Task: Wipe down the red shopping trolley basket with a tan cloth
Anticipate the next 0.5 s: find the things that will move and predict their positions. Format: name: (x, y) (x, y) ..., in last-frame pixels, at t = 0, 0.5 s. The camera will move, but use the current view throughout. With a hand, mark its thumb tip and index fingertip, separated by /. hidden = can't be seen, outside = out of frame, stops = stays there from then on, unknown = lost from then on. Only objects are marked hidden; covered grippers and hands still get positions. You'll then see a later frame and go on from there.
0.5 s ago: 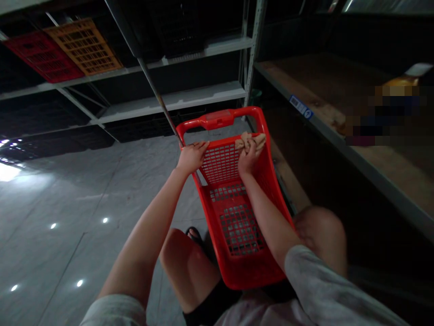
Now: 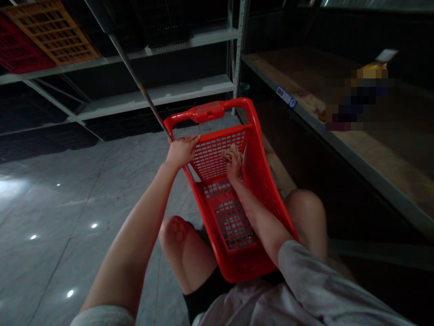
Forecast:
red shopping trolley: (229, 192) (239, 195)
tan cloth: (231, 153) (233, 179)
left hand: (192, 147)/(201, 137) (205, 147)/(212, 137)
right hand: (231, 160)/(225, 152) (232, 183)/(223, 177)

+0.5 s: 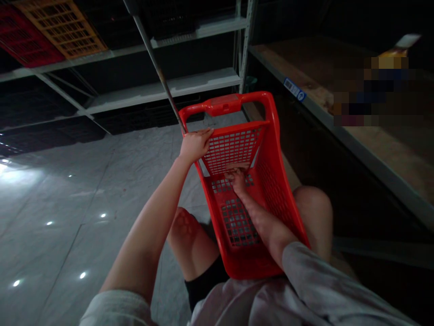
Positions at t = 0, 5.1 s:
red shopping trolley: (241, 188) (234, 174)
tan cloth: (235, 174) (244, 184)
left hand: (208, 140)/(215, 130) (222, 216)/(221, 227)
right hand: (234, 177)/(225, 171) (230, 193)/(232, 188)

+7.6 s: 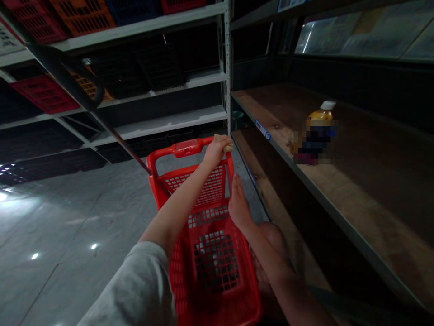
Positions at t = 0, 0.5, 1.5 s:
tan cloth: (224, 142) (224, 135) (185, 144)
left hand: (225, 148)/(233, 146) (224, 135)/(229, 135) (178, 148)/(181, 146)
right hand: (235, 198)/(235, 173) (232, 197)/(229, 173) (228, 192)/(226, 173)

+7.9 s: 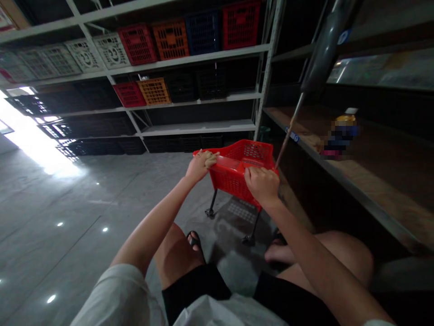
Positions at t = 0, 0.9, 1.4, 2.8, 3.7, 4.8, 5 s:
red shopping trolley: (241, 172) (247, 171) (237, 174) (225, 168) (222, 174) (225, 168) (225, 167)
tan cloth: (210, 159) (219, 162) hidden (216, 184) (258, 185) (229, 196) (235, 176)
left hand: (209, 160)/(213, 159) (221, 173)/(224, 159) unknown
right hand: (248, 169)/(251, 175) (263, 166)/(264, 173) (248, 175)/(247, 177) (242, 164)/(234, 161) (264, 158)/(258, 163) (243, 168)/(247, 174) (245, 167)/(248, 175)

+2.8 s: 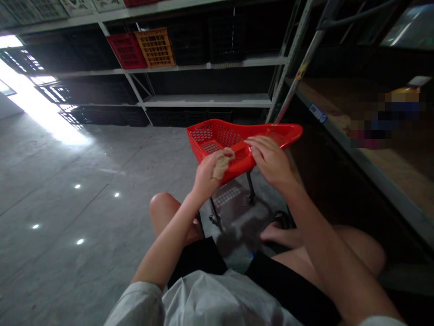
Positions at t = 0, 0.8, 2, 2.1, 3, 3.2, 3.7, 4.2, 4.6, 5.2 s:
red shopping trolley: (234, 147) (229, 154) (233, 147) (233, 146) (238, 151) (242, 149) (242, 141) (248, 141) (251, 138) (251, 135)
tan cloth: (222, 165) (270, 169) (233, 178) (243, 157) (265, 159) (219, 167) (232, 155) (200, 165) (231, 158) (211, 154)
left hand: (223, 164)/(232, 154) (270, 168)/(271, 153) (228, 187)/(233, 180) (245, 160)/(248, 152) (259, 160)/(263, 155) (215, 165)/(218, 164) (236, 156)/(243, 152) (200, 167)/(203, 161) (231, 161)/(239, 154) (210, 159)/(210, 152)
right hand: (256, 144)/(245, 140) (283, 138)/(274, 144) (255, 148)/(258, 156) (257, 148)/(259, 157) (289, 144)/(289, 150) (292, 142)/(292, 147) (259, 143)/(259, 144) (264, 143)/(262, 145) (248, 152)/(245, 147) (249, 155)/(243, 148)

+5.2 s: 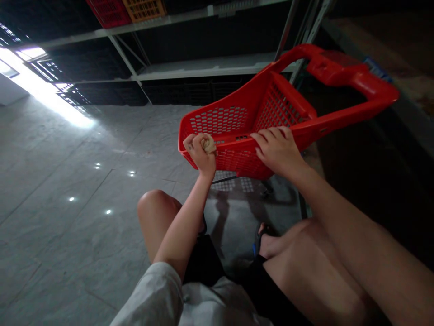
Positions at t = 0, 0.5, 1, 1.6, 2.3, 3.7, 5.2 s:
red shopping trolley: (261, 118) (260, 120) (261, 124) (262, 120) (264, 119) (265, 116) (272, 110)
tan cloth: (207, 145) (226, 162) (215, 163) (258, 144) (252, 145) (229, 167) (218, 168)
left hand: (206, 150)/(206, 142) (229, 162)/(233, 164) (229, 174)/(231, 168) (267, 158)/(274, 155) (250, 157)/(254, 156) (228, 170)/(229, 173) (219, 174)/(224, 170)
right hand: (257, 147)/(249, 136) (256, 149)/(246, 136) (297, 128)/(292, 118) (318, 127)/(306, 115) (295, 136)/(286, 117) (247, 145)/(234, 139) (227, 148)/(221, 151)

